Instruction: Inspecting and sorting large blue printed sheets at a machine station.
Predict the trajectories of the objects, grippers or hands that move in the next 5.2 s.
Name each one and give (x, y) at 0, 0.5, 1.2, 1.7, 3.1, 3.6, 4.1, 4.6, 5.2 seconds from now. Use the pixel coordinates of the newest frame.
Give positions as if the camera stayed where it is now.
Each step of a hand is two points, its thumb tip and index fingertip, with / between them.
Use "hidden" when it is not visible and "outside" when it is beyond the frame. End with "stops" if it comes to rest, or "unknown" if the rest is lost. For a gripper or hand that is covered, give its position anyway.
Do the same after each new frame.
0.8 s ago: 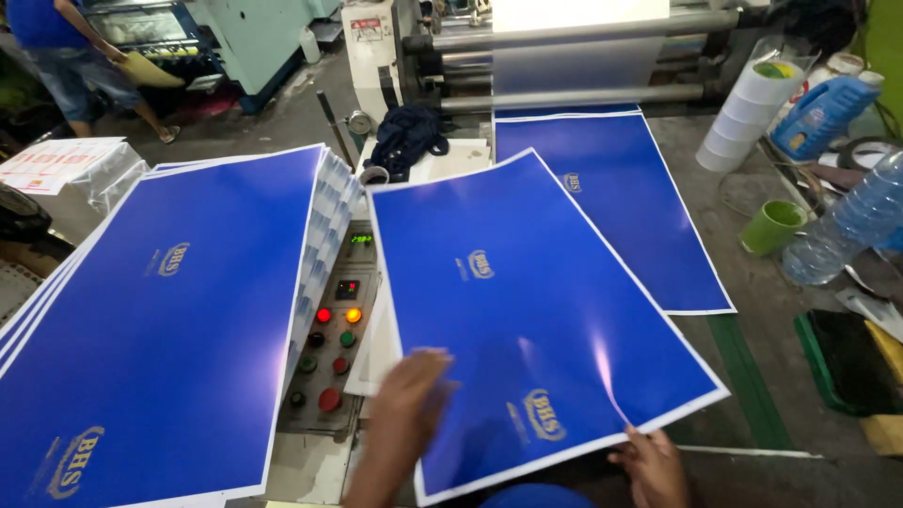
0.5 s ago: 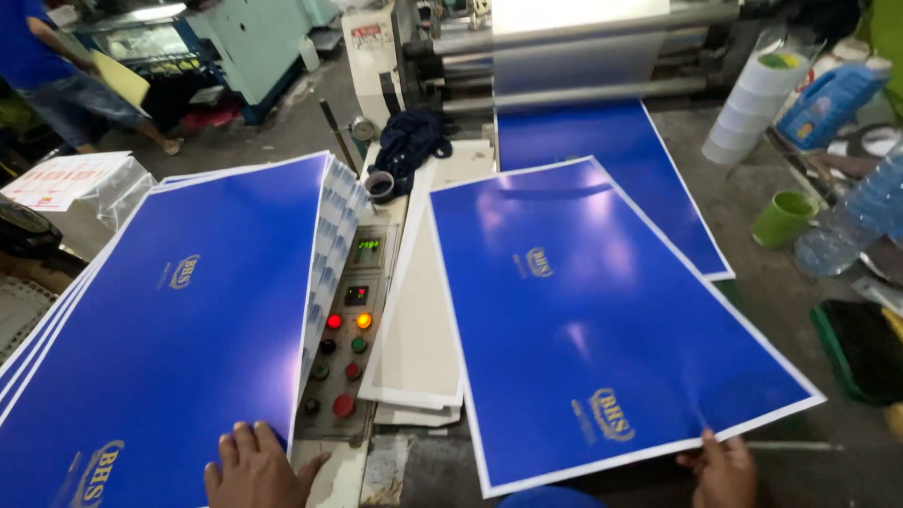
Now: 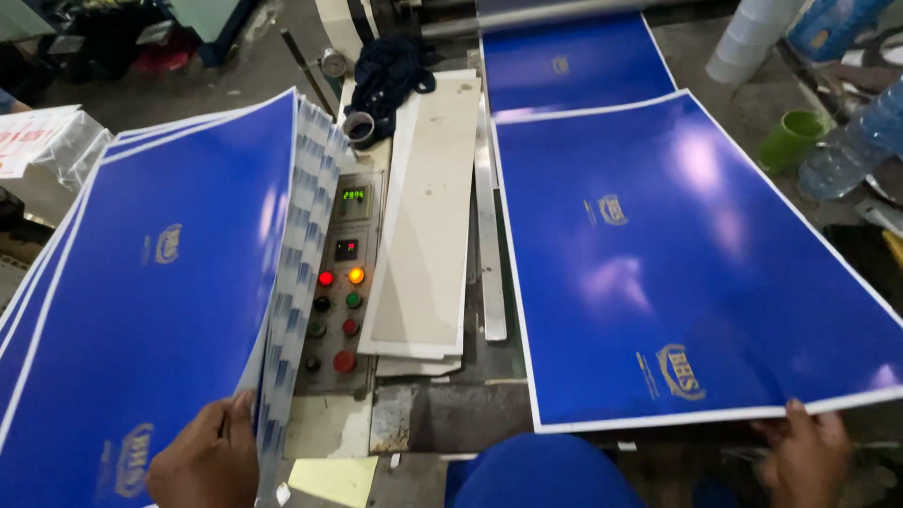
blue BHS printed sheet: (677, 268) (678, 269) (665, 245) (597, 79) stops
blue BHS printed sheet: (155, 303) (252, 314) (266, 308) (284, 313) (590, 252) (650, 252) (651, 242) (638, 219) (549, 128)
blue BHS printed sheet: hidden (92, 342) (92, 342) (92, 342) (92, 342) (180, 276) (292, 285) (305, 294) (365, 292)
left hand: (253, 401)/(241, 407) (398, 354)/(400, 334) (384, 366)/(380, 344) (421, 364)/(415, 336) (246, 468)/(213, 495) (141, 455)/(141, 465) (413, 364)/(408, 359) (456, 354)/(451, 339) (549, 341)/(543, 325)
right hand: (793, 401)/(791, 394) (796, 415)/(796, 406) (728, 383)/(730, 373) (676, 336)/(673, 329) (720, 357)/(717, 348) (783, 385)/(784, 371) (767, 392)/(769, 382) (726, 343)/(727, 334) (594, 380)/(587, 354)

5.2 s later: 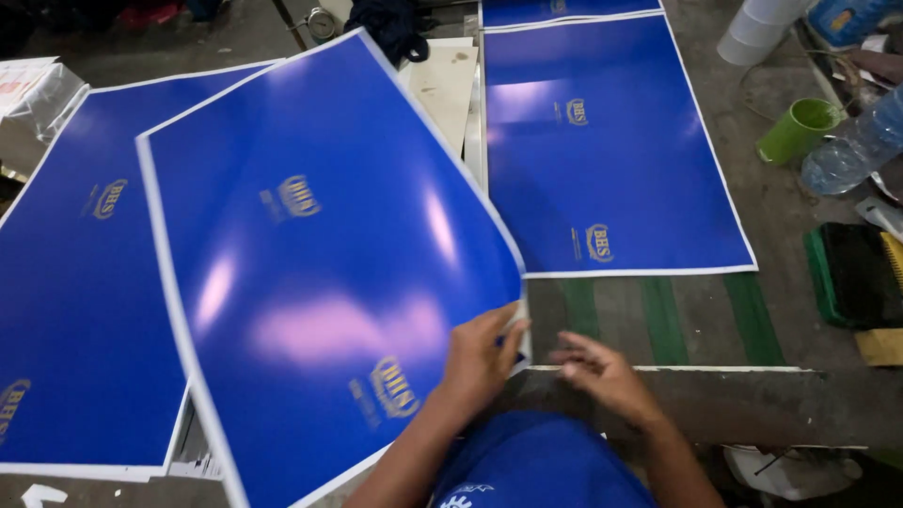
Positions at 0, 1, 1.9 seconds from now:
blue BHS printed sheet: (325, 268) (575, 231) (642, 237)
blue BHS printed sheet: (92, 282) (92, 282) (132, 225)
left hand: (523, 322)/(518, 306) (197, 420)/(150, 439) (73, 411)/(67, 429)
right hand: (573, 360)/(569, 333) (720, 344)/(719, 325) (782, 384)/(789, 371)

